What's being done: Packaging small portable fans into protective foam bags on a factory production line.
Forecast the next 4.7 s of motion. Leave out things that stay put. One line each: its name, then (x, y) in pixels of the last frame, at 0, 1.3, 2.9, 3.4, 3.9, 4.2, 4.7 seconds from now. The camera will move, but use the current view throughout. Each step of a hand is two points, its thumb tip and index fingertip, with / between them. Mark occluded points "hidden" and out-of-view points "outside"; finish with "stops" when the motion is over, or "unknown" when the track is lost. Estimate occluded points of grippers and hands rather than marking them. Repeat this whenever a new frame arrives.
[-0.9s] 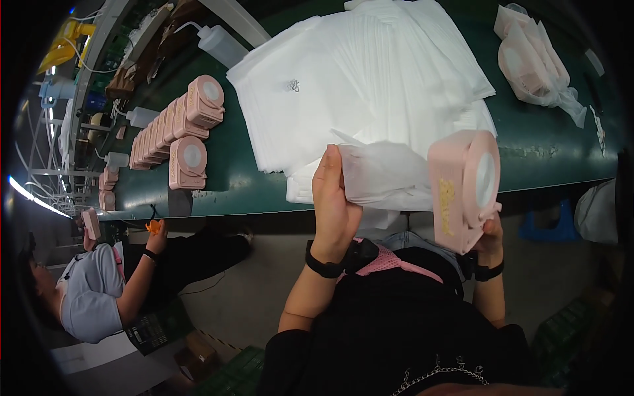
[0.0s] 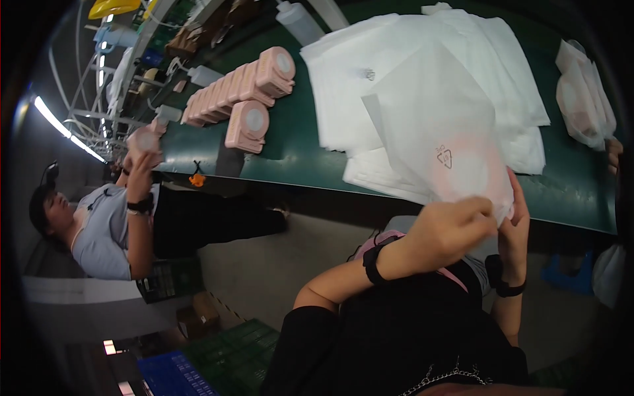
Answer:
pink portable fan: (470, 182) (478, 252) (561, 100) (594, 113) stops
white foam bag: (438, 134) (520, 256) (561, 98) (597, 114) stops
pink portable fan: (249, 126) (249, 126) (241, 130) (333, 130) (483, 193) (516, 183) (533, 192)
left hand: (488, 236)/(489, 231) (463, 193)/(476, 191) (257, 133)/(242, 113) (311, 167)/(290, 128) (435, 176)/(447, 141) (412, 145)/(405, 124) (402, 132)/(394, 128)
right hand: (498, 207)/(501, 172) (524, 233)/(514, 239) (570, 95)/(582, 86) (548, 130)/(547, 88) (478, 226)/(492, 200) (526, 225)/(522, 194) (537, 237)/(528, 199)

